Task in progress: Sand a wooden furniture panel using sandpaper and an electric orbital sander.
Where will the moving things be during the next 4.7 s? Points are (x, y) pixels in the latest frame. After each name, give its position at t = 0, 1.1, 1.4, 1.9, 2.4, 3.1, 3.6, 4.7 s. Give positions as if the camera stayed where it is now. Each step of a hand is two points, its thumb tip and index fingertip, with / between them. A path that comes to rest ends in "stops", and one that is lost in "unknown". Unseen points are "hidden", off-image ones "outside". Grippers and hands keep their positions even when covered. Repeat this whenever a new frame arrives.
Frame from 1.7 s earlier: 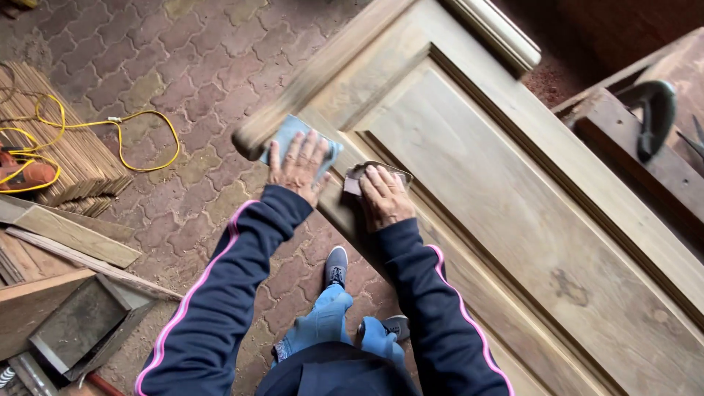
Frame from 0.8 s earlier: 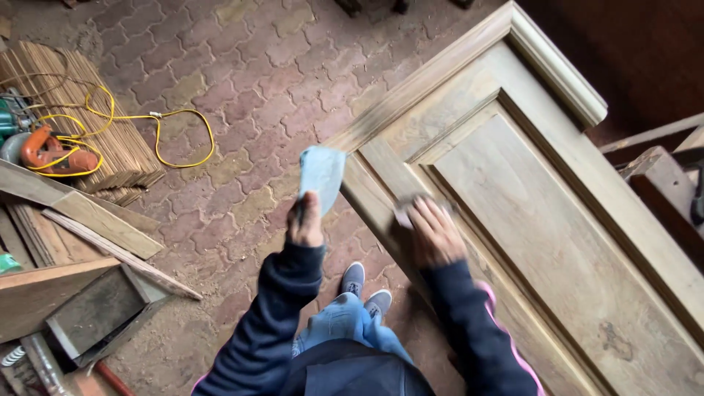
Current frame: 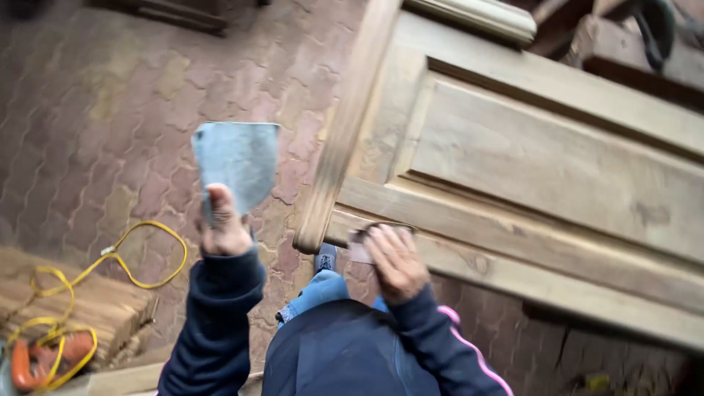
light blue folded sandpaper: (236, 165) (280, 178) (306, 188) (378, 241) (458, 255) (404, 216) (287, 156) (280, 165)
brown folded sandpaper: (377, 242) (396, 247) (357, 230) (542, 288) (567, 284) (556, 302) (375, 246) (357, 228)
left hand: (215, 190)/(227, 205) (280, 200)/(278, 163) (308, 213)/(304, 172) (406, 278)/(399, 233) (467, 285)/(474, 249) (429, 242)/(431, 211) (287, 178)/(280, 145) (278, 172)/(288, 186)
right hand: (382, 259)/(371, 238) (385, 258)/(381, 235) (355, 249)/(351, 225) (530, 295)/(535, 277) (557, 291)/(562, 279) (543, 313)/(545, 293) (372, 265)/(361, 241) (356, 245)/(341, 221)

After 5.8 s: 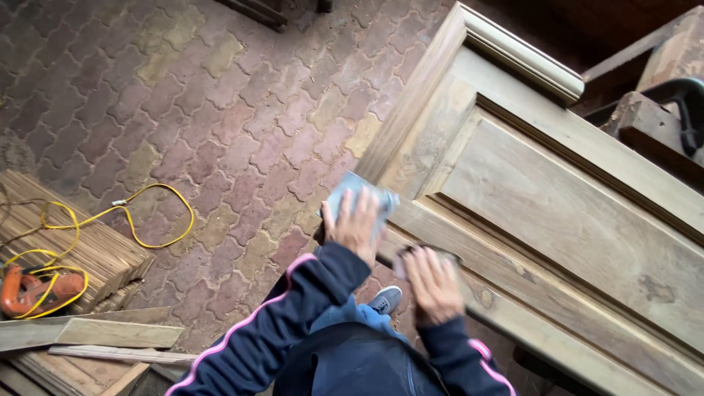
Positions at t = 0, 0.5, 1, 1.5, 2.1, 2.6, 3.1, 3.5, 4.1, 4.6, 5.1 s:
light blue folded sandpaper: (359, 205) (402, 239) (505, 272) (463, 204) (467, 190) (470, 223) (476, 226) (477, 220) (468, 223) (467, 226) (469, 211)
brown folded sandpaper: (425, 261) (548, 328) (555, 251) (561, 183) (624, 182) (688, 256) (582, 180) (612, 186) (527, 153) (637, 210) (573, 158)
left hand: (382, 235)/(375, 201) (419, 268)/(414, 235) (501, 300)/(527, 276) (489, 229)/(491, 192) (490, 214)/(489, 178) (498, 235)/(487, 205) (509, 236)/(495, 207) (513, 230)/(500, 204) (510, 233)/(493, 205) (508, 235)/(491, 208) (505, 220)/(492, 193)
right hand: (420, 277)/(414, 252) (528, 340)/(538, 318) unknown

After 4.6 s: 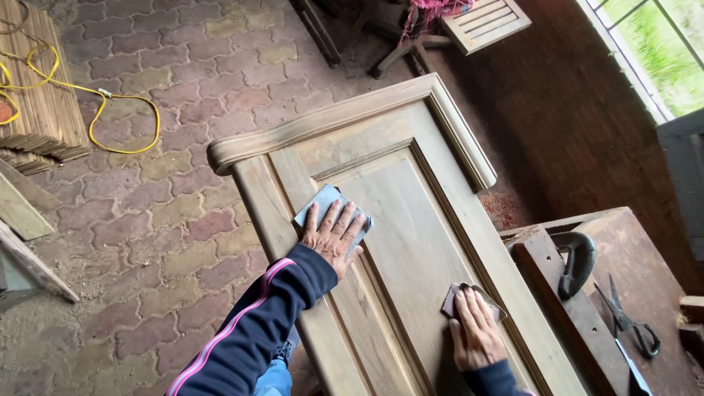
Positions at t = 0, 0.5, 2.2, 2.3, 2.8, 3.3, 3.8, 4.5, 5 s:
light blue folded sandpaper: (332, 216) (343, 206) (333, 190) (339, 186) (484, 373) (438, 234) (385, 204) (336, 256) (323, 253)
brown folded sandpaper: (471, 303) (449, 227) (395, 218) (463, 298) (507, 395) outside outside (418, 269) (390, 244)
left hand: (360, 250)/(360, 215) (367, 237)/(370, 206) (361, 212)/(354, 178) (366, 209)/(363, 178) (483, 390)/(505, 374) (455, 297)/(488, 301) (385, 213)/(417, 209) (349, 293)/(364, 262) (339, 291)/(348, 257)
right hand: (452, 315)/(458, 288) (430, 243)/(437, 219) (384, 237)/(385, 210) (438, 311)/(445, 285) unknown

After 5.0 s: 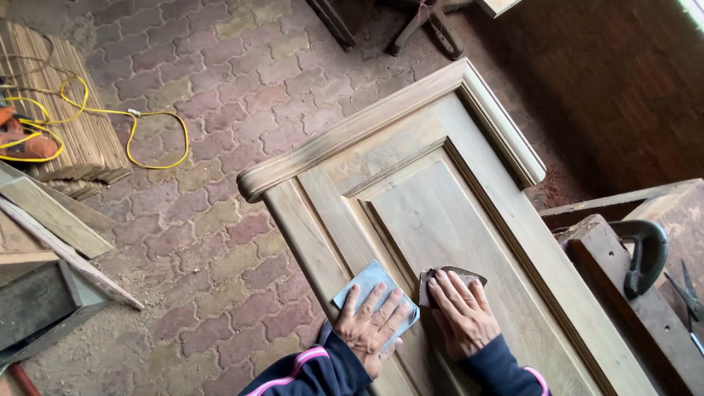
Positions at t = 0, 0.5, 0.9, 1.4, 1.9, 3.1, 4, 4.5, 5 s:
light blue folded sandpaper: (376, 300) (371, 296) (369, 293) (370, 297) (381, 296) (384, 300) (385, 295) (415, 210) (465, 295)
brown folded sandpaper: (450, 286) (416, 239) (411, 225) (398, 195) hidden (445, 172) (458, 247) outside outside
left hand: (399, 341)/(405, 304) (398, 341)/(399, 310) (399, 339)/(400, 309) (399, 340)/(401, 310) (402, 336)/(409, 300) (405, 339)/(415, 303) (403, 330)/(413, 296) (451, 241)/(444, 203) (494, 334)/(498, 297)
right hand: (432, 304)/(429, 272) (396, 257)/(395, 228) (390, 245)/(390, 216) (378, 224)/(381, 191) (488, 373)/(490, 344) (423, 197)/(431, 169) (435, 268)/(457, 242) outside outside

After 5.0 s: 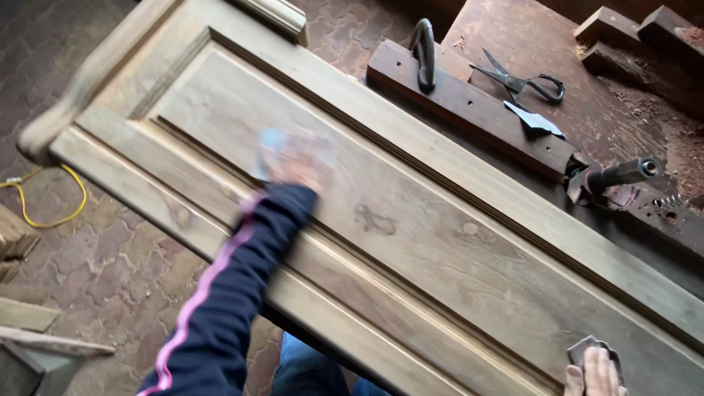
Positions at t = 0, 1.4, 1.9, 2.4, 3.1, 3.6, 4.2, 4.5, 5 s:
light blue folded sandpaper: (290, 157) (296, 175) (299, 177) (299, 178) (296, 179) (302, 182) (302, 182) (301, 184) (507, 257)
brown folded sandpaper: (594, 359) (410, 238) (411, 244) (416, 241) (418, 245) (482, 271) (477, 250) (390, 165) (629, 333)
left hand: (334, 179)/(322, 147) (335, 188)/(320, 156) (338, 190)/(322, 157) (338, 191)/(323, 159) (337, 193)/(322, 160) (341, 195)/(326, 162) (341, 198)/(326, 165) (339, 197)/(325, 164) (522, 288)/(520, 251)
right hand: (577, 364)/(599, 355) (403, 273)/(393, 237) (398, 275)/(391, 237) (404, 275)/(397, 239) (400, 275)/(398, 239) (449, 292)/(458, 261) (446, 270)/(460, 241) (367, 192)/(377, 163) (603, 327)/(620, 318)

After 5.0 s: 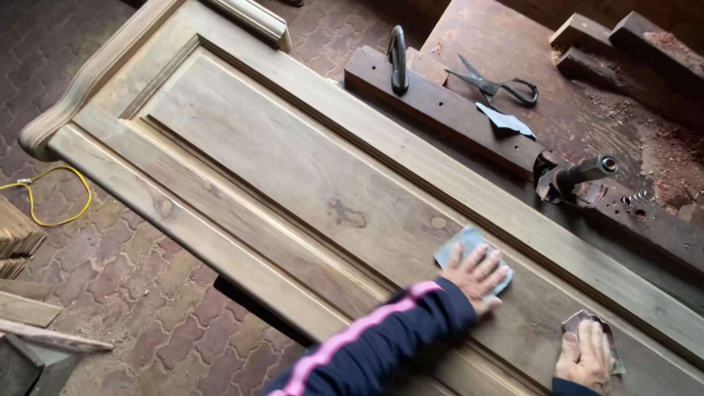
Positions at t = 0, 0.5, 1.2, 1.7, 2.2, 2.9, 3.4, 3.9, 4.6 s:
light blue folded sandpaper: (473, 260) (464, 241) (306, 207) (306, 205) (303, 202) (303, 201) (306, 199) (356, 214) (409, 229)
brown folded sandpaper: (591, 338) (599, 344) (448, 294) (428, 234) (421, 228) (389, 185) (443, 233) outside (644, 334)
left hand: (486, 290)/(486, 254) (483, 274)/(480, 233) (337, 237)/(339, 206) (331, 233)/(332, 201) (328, 227)/(329, 196) (328, 227)/(327, 196) (332, 224)/(334, 193) (399, 233)/(387, 199) (440, 241)/(430, 208)
right hand: (565, 332)/(583, 323) (562, 334)/(590, 327) (423, 313)/(427, 282) (406, 250)/(415, 227) (406, 239)/(422, 218) (366, 199)/(382, 178) (417, 248)/(439, 229) (684, 383)/(702, 381) (610, 341)/(629, 326)

